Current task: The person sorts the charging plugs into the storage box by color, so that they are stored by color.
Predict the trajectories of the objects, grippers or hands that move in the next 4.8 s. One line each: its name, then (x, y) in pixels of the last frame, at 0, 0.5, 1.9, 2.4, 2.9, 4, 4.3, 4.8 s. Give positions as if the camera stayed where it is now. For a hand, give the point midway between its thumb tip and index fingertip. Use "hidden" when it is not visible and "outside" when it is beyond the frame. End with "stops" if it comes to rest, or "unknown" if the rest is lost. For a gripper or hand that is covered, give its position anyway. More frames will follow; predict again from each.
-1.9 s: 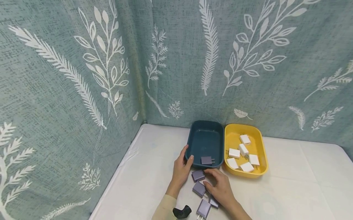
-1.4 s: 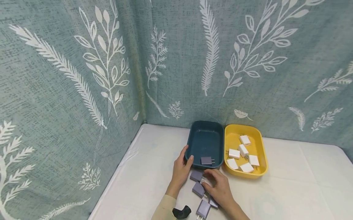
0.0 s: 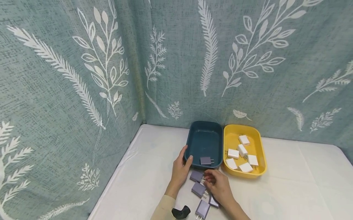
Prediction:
purple charging plug: (196, 177) (199, 177) (203, 178) (202, 178) (201, 178) (203, 178) stops

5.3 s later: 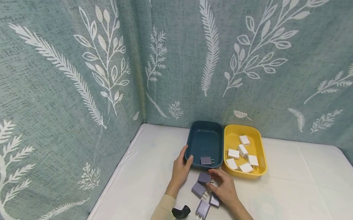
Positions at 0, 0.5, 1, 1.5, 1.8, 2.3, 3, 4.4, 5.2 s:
purple charging plug: (205, 178) (205, 178) (205, 178) (204, 178) (204, 177) (203, 176) (204, 174) (207, 163) (213, 156)
right hand: (200, 176) (200, 176) (200, 175) (200, 175) (200, 175) (199, 174) (199, 172) (204, 163) (209, 156)

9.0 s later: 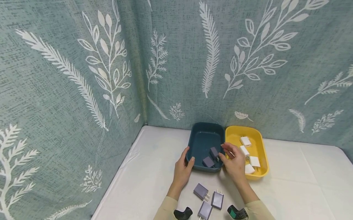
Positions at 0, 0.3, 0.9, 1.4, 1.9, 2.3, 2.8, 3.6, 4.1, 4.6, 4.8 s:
right hand: (213, 147) (213, 148) (213, 151) (212, 153) (211, 155) (211, 156) (210, 158) (209, 162) (209, 163) (207, 165) (206, 167)

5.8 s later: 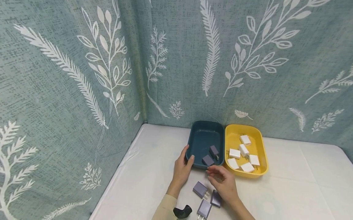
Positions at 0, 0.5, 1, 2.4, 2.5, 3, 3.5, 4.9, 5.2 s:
right hand: (200, 170) (198, 172) (196, 175) (192, 183) (192, 183) (194, 180) (196, 179) stops

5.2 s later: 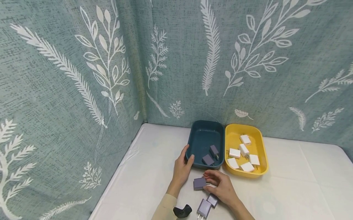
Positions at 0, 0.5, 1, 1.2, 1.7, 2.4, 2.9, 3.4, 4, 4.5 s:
purple charging plug: (200, 183) (199, 183) (200, 182) (200, 182) (200, 181) (201, 178) (202, 177) (201, 176) (202, 173) (204, 172)
right hand: (196, 177) (196, 177) (197, 176) (197, 176) (197, 176) (199, 174) (200, 173) (200, 171) (200, 169) (202, 168)

